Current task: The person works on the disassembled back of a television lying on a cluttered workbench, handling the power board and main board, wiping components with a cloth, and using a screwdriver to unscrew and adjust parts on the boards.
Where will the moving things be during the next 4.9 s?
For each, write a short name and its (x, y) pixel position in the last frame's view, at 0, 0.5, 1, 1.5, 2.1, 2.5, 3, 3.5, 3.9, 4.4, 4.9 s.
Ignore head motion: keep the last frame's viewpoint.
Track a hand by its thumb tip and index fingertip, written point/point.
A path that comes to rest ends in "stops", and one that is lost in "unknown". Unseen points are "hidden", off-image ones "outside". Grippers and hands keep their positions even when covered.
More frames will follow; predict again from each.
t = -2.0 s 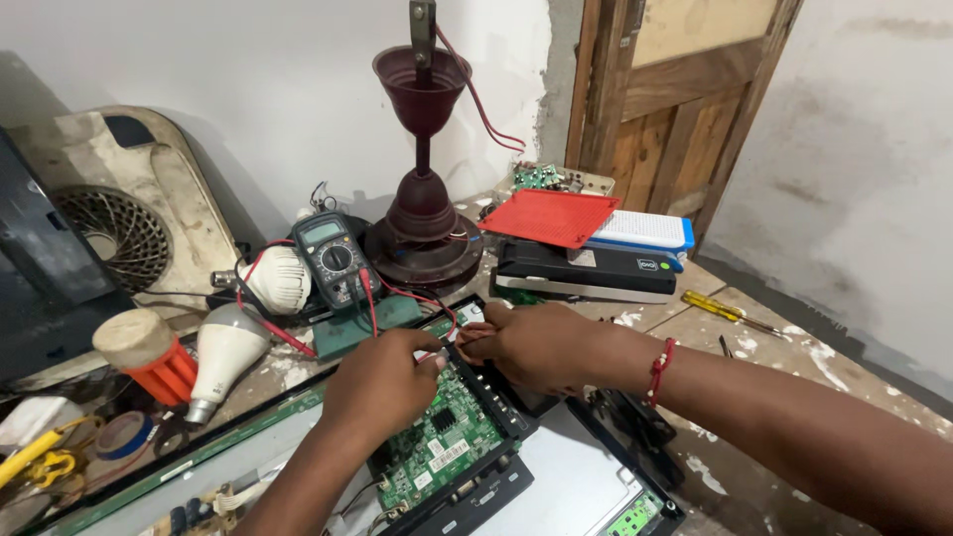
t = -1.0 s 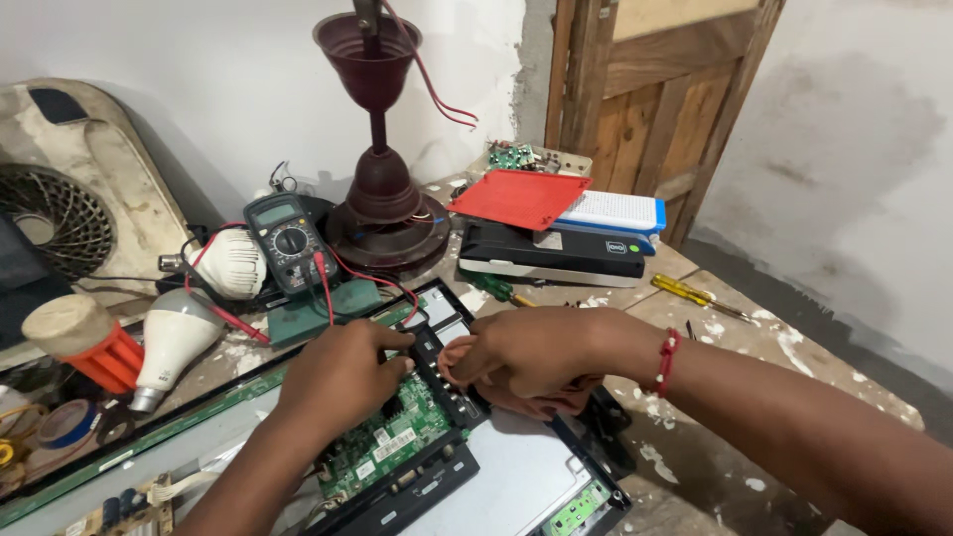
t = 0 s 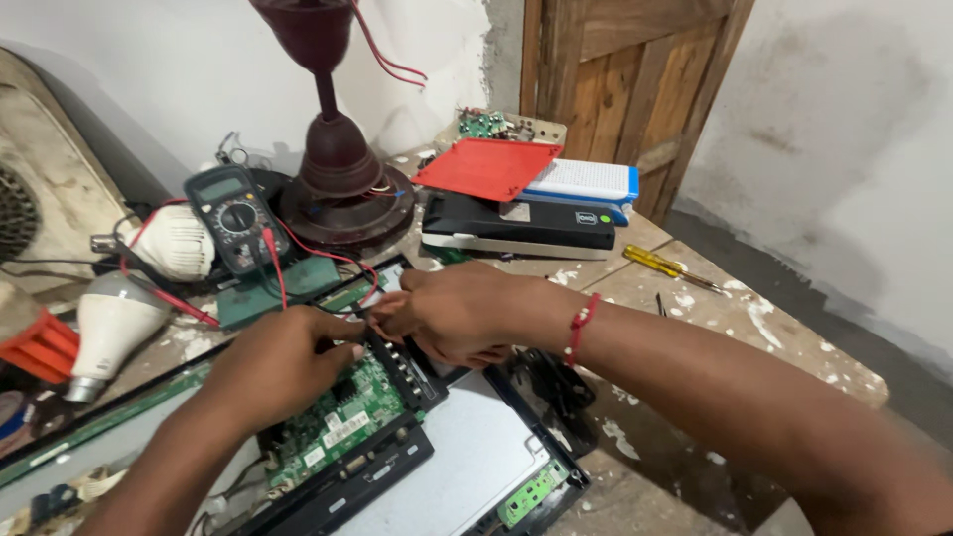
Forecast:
orange cloth: (447, 348) (449, 346) (491, 389) (398, 303) (484, 403) (207, 522) outside outside outside outside outside
left hand: (363, 356)/(361, 333) (361, 364)/(360, 338) (360, 361)/(363, 333) (359, 366)/(363, 342) (24, 505)/(31, 455) outside outside outside outside outside outside
right hand: (427, 340)/(395, 340) (424, 330)/(390, 338) (476, 379)/(447, 389) (427, 328)/(392, 321) (445, 372)/(413, 355) outside/(194, 516) outside outside outside outside outside

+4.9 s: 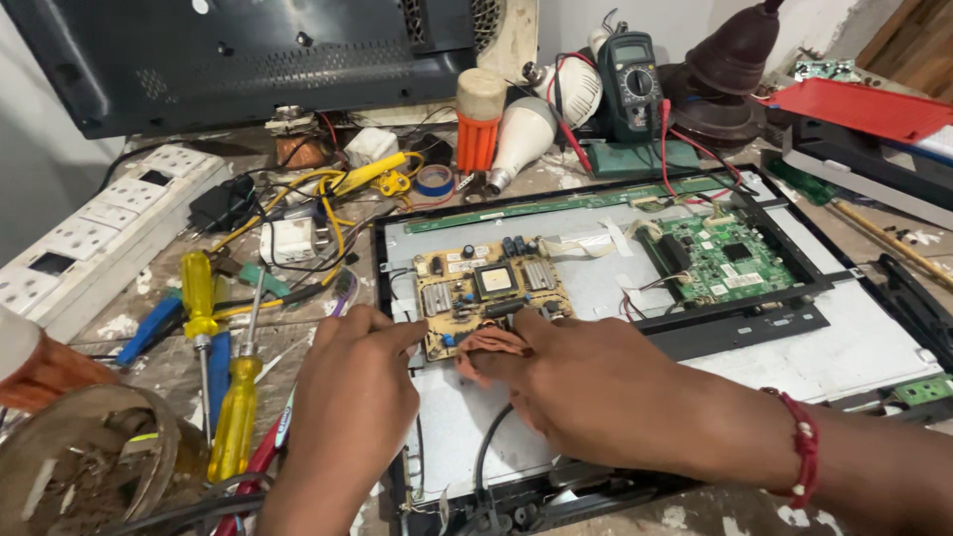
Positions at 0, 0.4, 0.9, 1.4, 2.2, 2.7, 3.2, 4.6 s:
orange cloth: (491, 347) (584, 313) (618, 289) (589, 253) (584, 258) (584, 256) (595, 280) (581, 249)
left hand: (396, 360)/(422, 328) (398, 357)/(423, 321) (471, 323)/(457, 301) (515, 315)/(501, 277) stops
right hand: (530, 404)/(477, 363) (601, 374)/(552, 326) (653, 335)/(597, 307) (620, 296)/(585, 278) (606, 294)/(612, 280) (605, 284)/(602, 273) (627, 313)/(580, 300) (617, 291)/(570, 270)

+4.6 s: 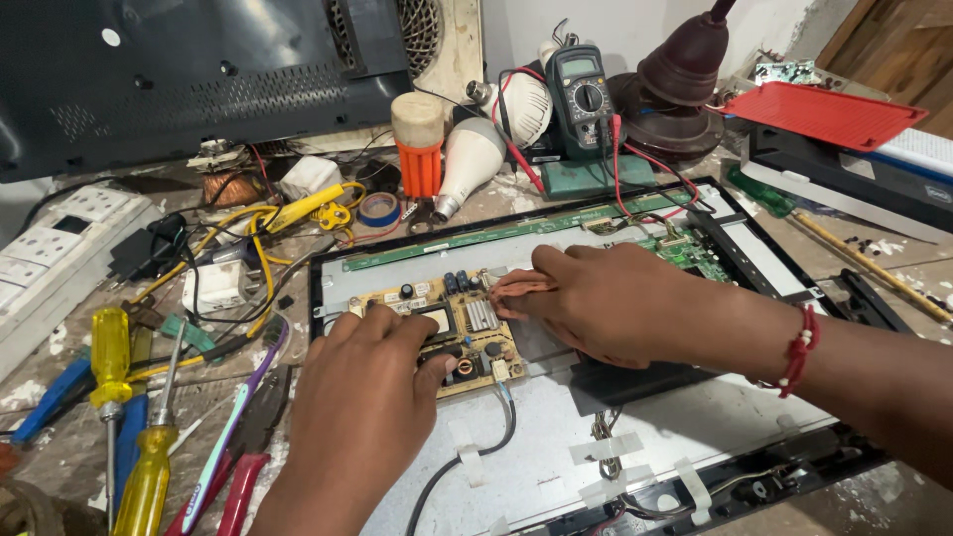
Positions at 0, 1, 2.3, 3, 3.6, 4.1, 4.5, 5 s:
orange cloth: (520, 287) (542, 346) (523, 287) (543, 327) (543, 302) (502, 295) (465, 266) (476, 265)
left hand: (445, 365)/(429, 326) (444, 365)/(426, 328) (444, 365)/(426, 330) (444, 366)/(426, 331) (444, 367)/(429, 331) (445, 364)/(414, 309) (446, 362)/(410, 305) (443, 363)/(404, 311)
right hand: (559, 332)/(510, 310) (595, 362)/(548, 365) (560, 327)/(500, 307) (580, 358)/(536, 353) (579, 356)/(536, 333) (545, 337)/(492, 327) (502, 298)/(465, 285) (509, 292)/(458, 283)

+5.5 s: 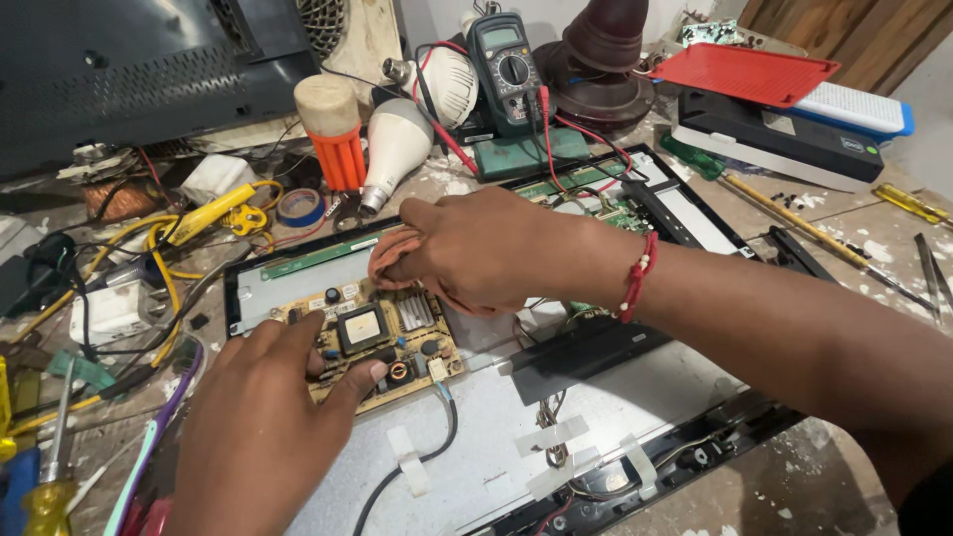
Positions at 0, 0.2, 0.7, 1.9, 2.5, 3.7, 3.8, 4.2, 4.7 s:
orange cloth: (399, 255) (392, 251) (427, 224) (362, 255) (436, 233) (490, 404) (498, 402) (511, 427) (444, 411)
left hand: (378, 371)/(317, 317) (378, 370)/(317, 316) (373, 371)/(322, 322) (376, 370)/(324, 334) (377, 370)/(323, 337) (416, 495)/(378, 478) (409, 495)/(375, 479) (397, 487)/(357, 474) (316, 470)/(322, 438)
right hand: (434, 280)/(385, 279) (430, 284)/(379, 272) (459, 257)/(415, 248) (403, 282)/(365, 289) (447, 242)/(402, 232) (589, 480)/(479, 430) (575, 464)/(487, 425) (607, 487)/(502, 452) (565, 505)/(433, 431)

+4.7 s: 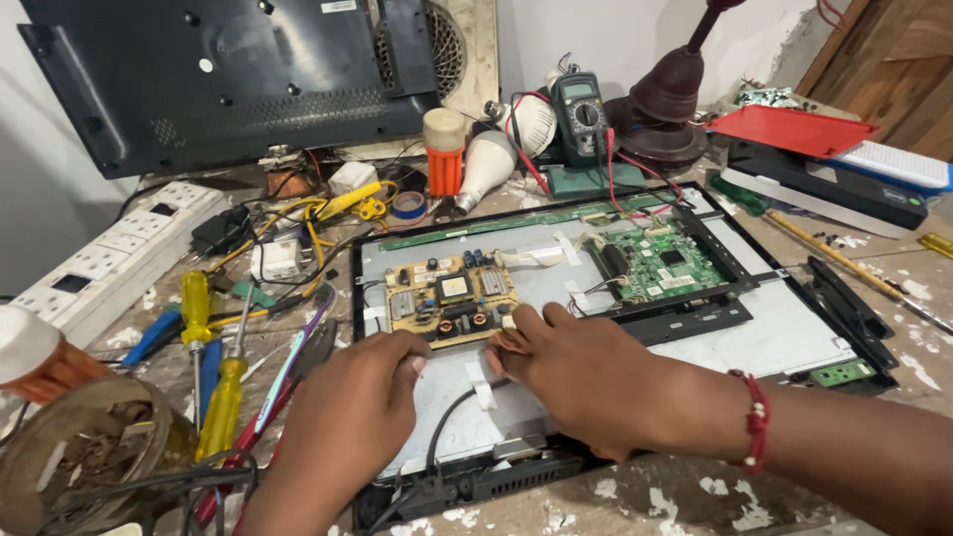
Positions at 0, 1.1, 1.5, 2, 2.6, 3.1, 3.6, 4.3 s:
orange cloth: (508, 347) (402, 392) (382, 368) (409, 378) (405, 425) (397, 377) (422, 363) (417, 389)
left hand: (415, 365)/(419, 349) (339, 372)/(359, 339) (329, 380)/(349, 349) (317, 391)/(345, 346) (332, 380)/(346, 358) (328, 380)/(342, 357) (330, 376)/(345, 353) (355, 374)/(360, 349)
right hand: (596, 433)/(499, 360) (466, 421)/(405, 417) (466, 424)/(385, 390) (485, 420)/(417, 409) (477, 434)/(418, 448) (466, 411)/(403, 404) (487, 405)/(436, 396) (497, 417)/(429, 412)

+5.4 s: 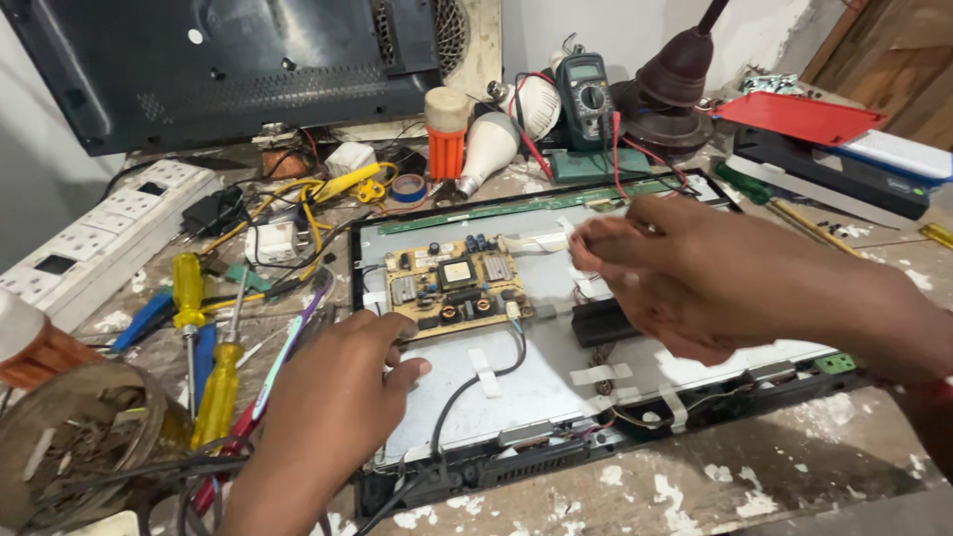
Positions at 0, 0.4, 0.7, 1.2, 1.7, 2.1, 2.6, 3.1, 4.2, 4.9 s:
orange cloth: (640, 290) (539, 380) (562, 361) (545, 339) (547, 328) (569, 348) (548, 336) (558, 328) (620, 294) (658, 348)
left hand: (417, 370)/(406, 326) (453, 370)/(441, 333) (475, 372)/(456, 334) (480, 375)/(465, 336) (473, 375)/(455, 338) (477, 376)/(460, 336) (475, 380)/(461, 339) (476, 379)/(462, 341) (515, 377)/(502, 334) (569, 360)/(557, 324)
right hand: (615, 289)/(579, 266) (600, 425)/(542, 397) (647, 417)/(552, 385) (651, 430)/(567, 354) (641, 417)/(559, 355) (653, 408)/(573, 377) (621, 394)/(541, 363) (662, 416)/(564, 350) (672, 354)/(614, 314) (742, 402)/(646, 369)

